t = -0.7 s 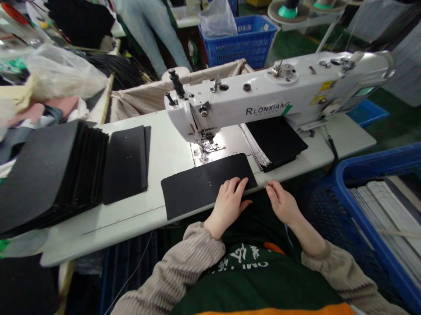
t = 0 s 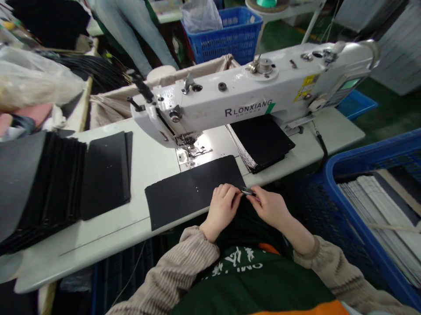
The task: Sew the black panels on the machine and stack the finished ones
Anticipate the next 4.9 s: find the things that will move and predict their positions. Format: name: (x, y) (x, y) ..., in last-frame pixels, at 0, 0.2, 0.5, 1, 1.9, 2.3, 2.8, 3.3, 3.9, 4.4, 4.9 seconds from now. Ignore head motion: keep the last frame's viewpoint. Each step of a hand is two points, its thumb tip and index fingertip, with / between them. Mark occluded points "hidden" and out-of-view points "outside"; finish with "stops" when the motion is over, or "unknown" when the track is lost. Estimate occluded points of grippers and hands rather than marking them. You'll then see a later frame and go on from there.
black panel with beige back: (195, 191) (196, 190) (191, 192) (191, 191) (192, 190) (193, 190) (194, 189) (194, 190) (188, 194) (171, 231) (161, 252)
thread snips: (249, 192) (249, 191) (253, 190) (249, 190) (250, 189) (247, 190) (247, 190) (246, 190) (239, 187) (244, 182) (236, 183)
left hand: (240, 195)/(240, 195) (242, 197)/(241, 198) (233, 193)/(238, 186) (233, 193)/(238, 188) (235, 191)/(238, 189) (239, 188)/(239, 189) (239, 187)/(239, 189) (239, 186)/(239, 189) (164, 233)/(166, 213) (102, 247)/(111, 239) (63, 266)/(86, 236)
right hand: (250, 197)/(252, 197) (252, 194)/(253, 197) (252, 195)/(253, 193) (249, 195)/(250, 194) (249, 194)/(250, 194) (250, 195)/(251, 197) (249, 195)/(251, 197) (249, 194)/(250, 197) (237, 192)/(231, 180) (231, 188)/(233, 185) (221, 194)/(227, 187)

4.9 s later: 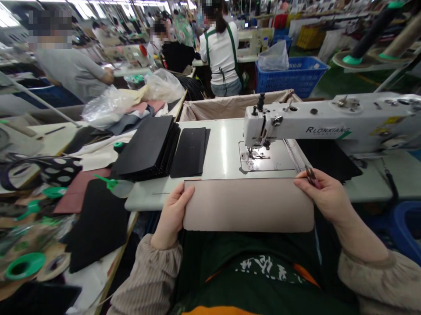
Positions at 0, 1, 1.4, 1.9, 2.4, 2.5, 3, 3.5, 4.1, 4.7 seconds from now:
black panel with beige back: (248, 205) (113, 122) (143, 143) stops
black panel with beige back: (331, 160) (331, 160) (331, 160) (329, 158) (254, 196) (246, 216) (238, 204) (241, 192) (241, 191) (240, 187)
thread snips: (312, 178) (286, 179) (309, 180) (338, 184) (251, 218) (260, 201) (256, 168) stops
left hand: (194, 188)/(196, 180) (88, 134)/(79, 118) (160, 164)/(160, 152) (173, 160)/(166, 145) (267, 191)/(276, 176) (260, 196)/(268, 181) (242, 177)/(246, 166) (249, 173)/(252, 160) (249, 173)/(252, 161) (246, 169)/(251, 163)
right hand: (297, 182)/(297, 181) (278, 180)/(273, 177) (304, 182)/(301, 177) (338, 183)/(328, 172) (254, 220)/(251, 218) (250, 199)/(245, 200) (260, 170)/(252, 162) stops

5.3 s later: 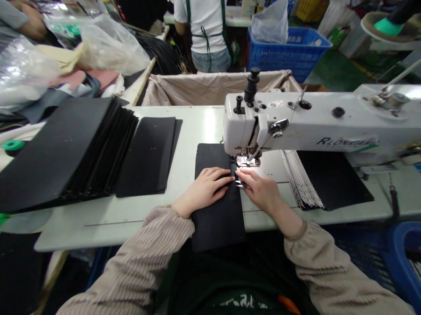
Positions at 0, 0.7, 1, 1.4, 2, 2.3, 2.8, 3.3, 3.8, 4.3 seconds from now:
black panel with beige back: (218, 192) (216, 167) (215, 158) (213, 148) (212, 137) (212, 136) (212, 136) (212, 136) (210, 141) (193, 218)
thread snips: (241, 184) (241, 184) (242, 184) (241, 184) (245, 184) (246, 184) (246, 184) (246, 183) (247, 183) (309, 237)
left hand: (227, 188)/(236, 180) (224, 185)/(235, 179) (224, 184)/(233, 177) (224, 183)/(233, 176) (227, 177)/(231, 164) (228, 176)/(231, 162) (228, 176)/(231, 162) (225, 176)/(231, 164) (222, 167)/(220, 152) (177, 246)/(187, 241)
right hand: (246, 185)/(237, 173) (246, 185)/(237, 173) (247, 185)/(237, 173) (246, 185)/(237, 172) (247, 185)/(239, 174) (247, 185)/(240, 174) (247, 186)/(240, 174) (247, 185)/(240, 174) (247, 184)/(241, 175) (297, 233)/(286, 220)

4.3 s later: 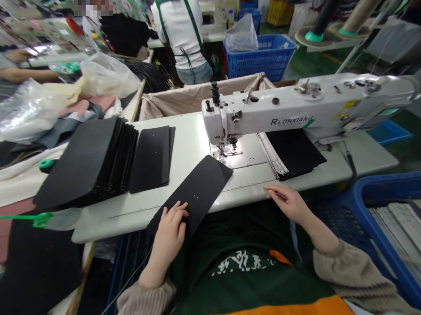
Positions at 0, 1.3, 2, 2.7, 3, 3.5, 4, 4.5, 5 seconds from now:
black panel with beige back: (192, 198) (224, 184) (224, 183) (224, 183) (224, 183) (225, 182) (226, 182) (220, 185) (222, 212)
thread snips: (280, 195) (268, 196) (272, 194) (274, 193) (271, 195) (271, 194) (272, 192) (266, 193) (284, 173)
left hand: (182, 221)/(190, 217) (262, 194)/(259, 195) (259, 191)/(263, 188) (263, 192)/(264, 189) (263, 190)/(263, 191) (264, 188)/(262, 190) (264, 190)/(262, 193) (196, 214)/(201, 201) (166, 199)/(165, 195)
right hand: (271, 194)/(264, 188) (270, 200)/(271, 202) (272, 198)/(273, 200) (274, 196)/(274, 200) (273, 197)/(274, 202) (272, 197)/(274, 201) (274, 194)/(276, 199) (264, 196)/(258, 183) (272, 177)/(270, 176)

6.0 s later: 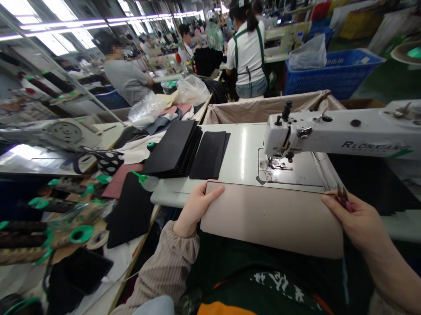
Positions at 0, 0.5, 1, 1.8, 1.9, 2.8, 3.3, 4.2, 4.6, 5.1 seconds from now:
black panel with beige back: (270, 217) (160, 132) (170, 142) (168, 146) stops
black panel with beige back: (372, 184) (372, 184) (368, 180) (259, 230) (250, 226) (256, 202) (256, 202) (257, 202) (257, 201) (256, 197)
thread snips: (343, 199) (339, 200) (365, 210) (276, 212) (272, 185) (274, 180) stops
left hand: (223, 187)/(221, 187) (113, 135)/(107, 119) (180, 165)/(180, 157) (276, 211)/(284, 197) (260, 204)/(266, 190) (267, 182)/(270, 168) (267, 181)/(270, 167) (268, 181)/(271, 168) (267, 180)/(271, 167) (266, 179)/(270, 174)
right hand: (324, 200)/(323, 198) (324, 201)/(318, 195) (358, 211)/(363, 191) (267, 211)/(261, 207) (272, 188)/(265, 178) (278, 182)/(271, 170) stops

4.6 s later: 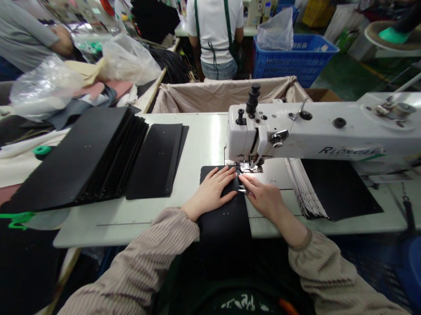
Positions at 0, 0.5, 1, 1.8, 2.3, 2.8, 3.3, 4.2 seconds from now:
black panel with beige back: (225, 217) (224, 212) (222, 197) (219, 168) (218, 155) (216, 144) stops
left hand: (236, 193)/(239, 175) (234, 192)/(239, 184) (234, 192)/(239, 184) (231, 190)/(238, 183) (231, 189)/(238, 180) (231, 185)/(236, 173) (231, 178)/(236, 167) (231, 179)/(236, 168)

